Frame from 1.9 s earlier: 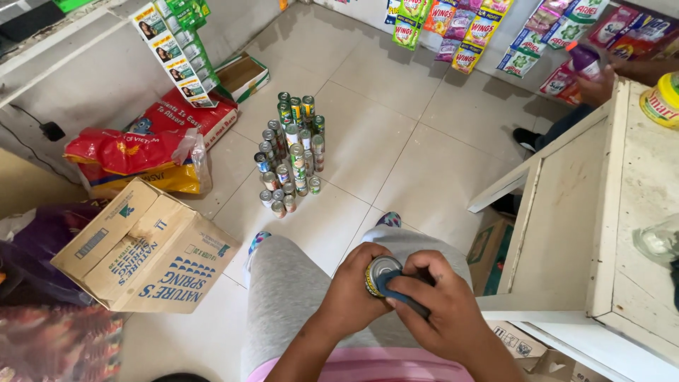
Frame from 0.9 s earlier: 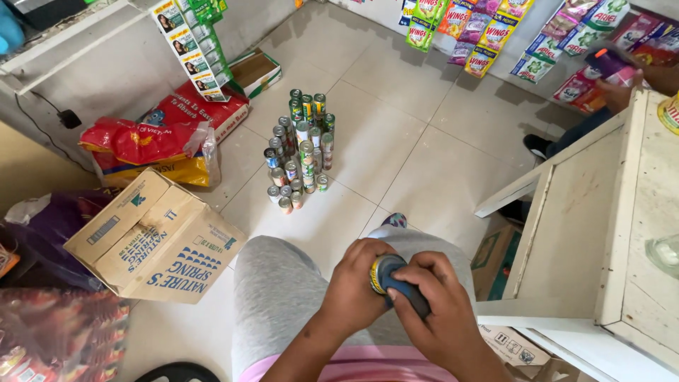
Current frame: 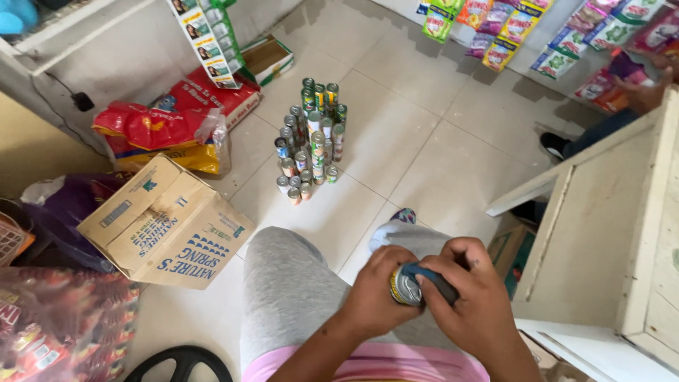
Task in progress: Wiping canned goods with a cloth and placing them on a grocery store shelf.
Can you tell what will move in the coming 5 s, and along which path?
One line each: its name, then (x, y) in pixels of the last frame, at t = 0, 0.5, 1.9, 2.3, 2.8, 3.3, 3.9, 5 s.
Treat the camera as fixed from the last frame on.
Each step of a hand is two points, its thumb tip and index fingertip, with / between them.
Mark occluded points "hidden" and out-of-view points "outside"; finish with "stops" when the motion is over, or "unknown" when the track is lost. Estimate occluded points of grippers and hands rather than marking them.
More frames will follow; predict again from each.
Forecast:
green Fresca tuna can: (404, 284) (392, 272) (387, 277) (377, 279) (381, 280) (379, 279) (349, 229) (360, 239)
dark blue-green cloth: (433, 282) (419, 271) (408, 279) (397, 277) (394, 279) (397, 284) (425, 274) (388, 275)
left hand: (419, 304)/(412, 263) (407, 288)/(400, 250) (404, 290)/(397, 252) (397, 296)/(389, 256) (398, 289)/(392, 256) (396, 290)/(392, 258) (318, 204)/(357, 217) (329, 216)/(362, 227)
right hand: (422, 280)/(425, 263) (408, 272)/(411, 256) (396, 278)/(400, 261) (384, 278)/(388, 261) (385, 283)/(387, 266) (384, 294)/(385, 273) (409, 269)/(424, 252) (377, 278)/(380, 261)

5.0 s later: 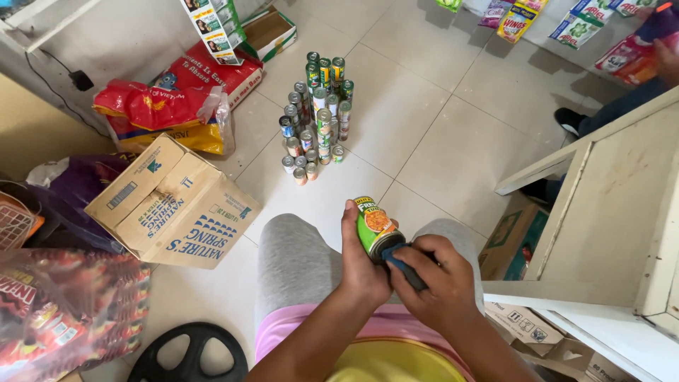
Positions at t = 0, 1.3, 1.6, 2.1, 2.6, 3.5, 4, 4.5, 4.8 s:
green Fresca tuna can: (376, 228) (385, 235) (390, 234) (385, 232) (402, 244) (380, 163) (356, 126) (347, 96) (394, 33)
dark blue-green cloth: (406, 265) (421, 268) (411, 278) (411, 271) (431, 238) hidden hidden (370, 165) (426, 57)
left hand: (344, 204)/(377, 215) (354, 210)/(388, 222) (364, 214)/(398, 228) (357, 211)/(395, 224) (385, 215)/(415, 221) (363, 139)/(389, 148) (345, 111)/(362, 118) (348, 84)/(352, 88) (401, 22)/(395, 21)
right hand: (394, 268)/(398, 252) (408, 264)/(416, 252) (396, 271)/(404, 259) (397, 261)/(407, 250) (420, 233)/(432, 224) (378, 192)/(396, 185) (331, 217)/(342, 220) (363, 159)/(355, 157) (431, 52)/(423, 46)

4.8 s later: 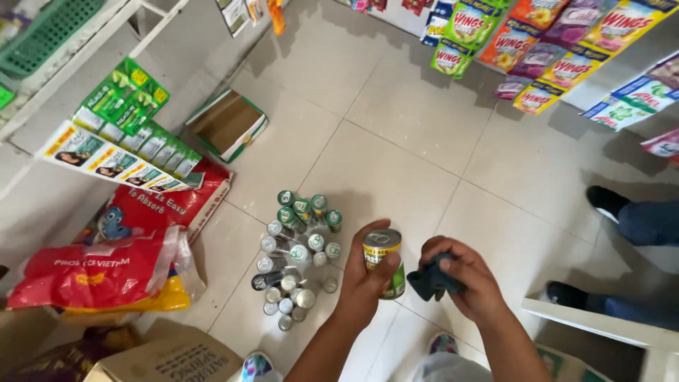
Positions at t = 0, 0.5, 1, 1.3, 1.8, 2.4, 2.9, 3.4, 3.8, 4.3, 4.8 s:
green Fresca tuna can: (384, 262) outside hidden outside hidden hidden hidden hidden hidden hidden hidden
dark blue-green cloth: (432, 278) outside outside outside outside hidden hidden hidden hidden hidden hidden
left hand: (393, 255)/(384, 225) outside/(644, 75) unknown
right hand: (440, 269)/(428, 256) outside outside outside outside unknown

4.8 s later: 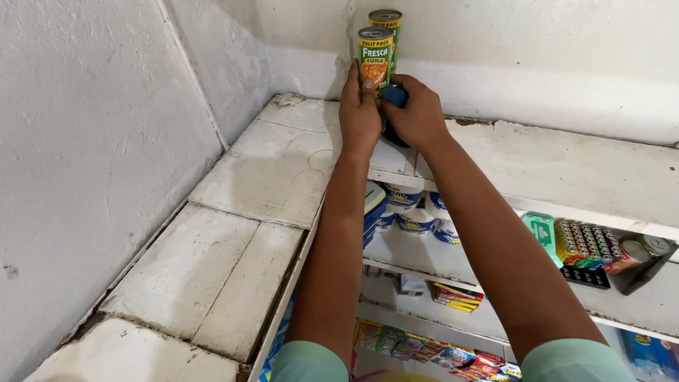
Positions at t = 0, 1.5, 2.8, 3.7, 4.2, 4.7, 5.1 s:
green Fresca tuna can: (375, 59) (332, 69) hidden hidden hidden hidden hidden
dark blue-green cloth: (394, 106) (363, 111) (330, 378) outside outside hidden hidden
left hand: (369, 78)/(358, 59) (328, 89)/(318, 76) (315, 371)/(304, 359) outside unknown
right hand: (382, 103)/(394, 76) (356, 108)/(354, 92) (322, 340)/(317, 336) outside outside unknown

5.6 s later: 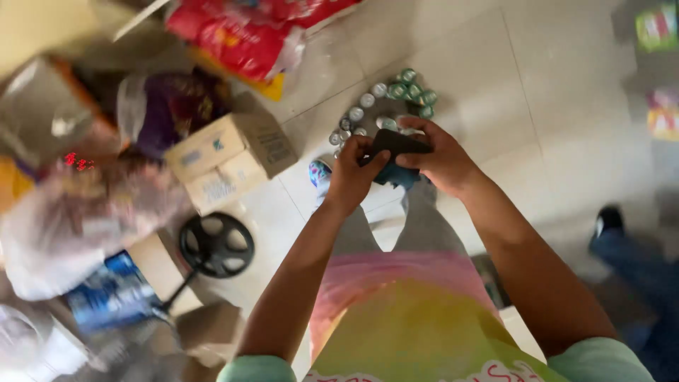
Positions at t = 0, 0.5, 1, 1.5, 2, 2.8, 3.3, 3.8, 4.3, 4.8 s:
dark blue-green cloth: (397, 157) (419, 180) (403, 182) (384, 171) (383, 182) (338, 289) (344, 296) (350, 263) (336, 280) (332, 289)
green Fresca tuna can: hidden hidden (383, 151) (377, 152) (370, 173) (332, 270) (345, 276) (349, 247) (334, 265) (336, 265)
left hand: (385, 154)/(376, 145) (408, 187)/(401, 167) (386, 181)/(377, 161) (380, 165)/(378, 144) (379, 181)/(374, 168) (332, 261)/(345, 258) (345, 265)/(362, 266) (339, 237)/(361, 234) (323, 255)/(342, 249) (326, 255)/(344, 252)
right hand: (404, 155)/(402, 117) (433, 177)/(431, 164) (403, 181)/(405, 175) (383, 171)/(387, 166) (380, 181)/(383, 176) (332, 286)/(338, 281) (345, 310)/(348, 294) (352, 261)/(365, 263) (331, 281)/(346, 276) (319, 292)/(339, 286)

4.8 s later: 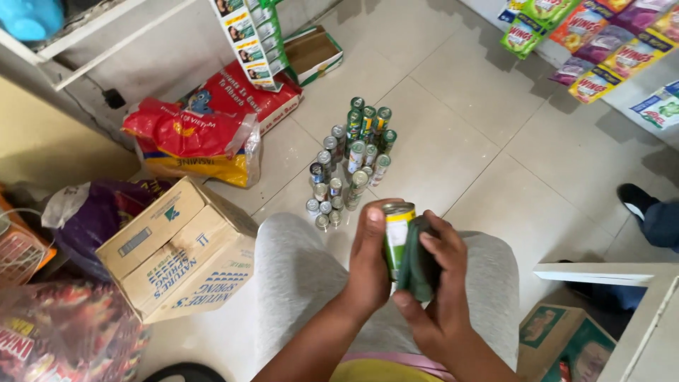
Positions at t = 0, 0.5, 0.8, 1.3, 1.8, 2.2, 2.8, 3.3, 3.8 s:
dark blue-green cloth: (418, 260) (431, 271) (422, 272) (433, 273) (449, 282) (439, 278) (445, 280) (434, 290) (440, 279)
green Fresca tuna can: (399, 239) (415, 256) (400, 240) (415, 247) (433, 256) (422, 255) (421, 263) (411, 260) (417, 270)
left hand: (372, 213)/(400, 207) (392, 222)/(425, 222) (377, 216)/(414, 217) (390, 225)/(416, 219) (416, 235)/(433, 230) (402, 234)/(420, 228) (397, 235)/(428, 236) (387, 224)/(418, 230) (398, 230)/(432, 238)
right hand: (395, 289)/(429, 238) (404, 282)/(435, 216) (435, 286)/(455, 226) (415, 300)/(451, 234) (430, 296)/(457, 241) (422, 295)/(446, 238) (428, 284)/(447, 257) (421, 295)/(432, 267) (437, 283)/(465, 246)

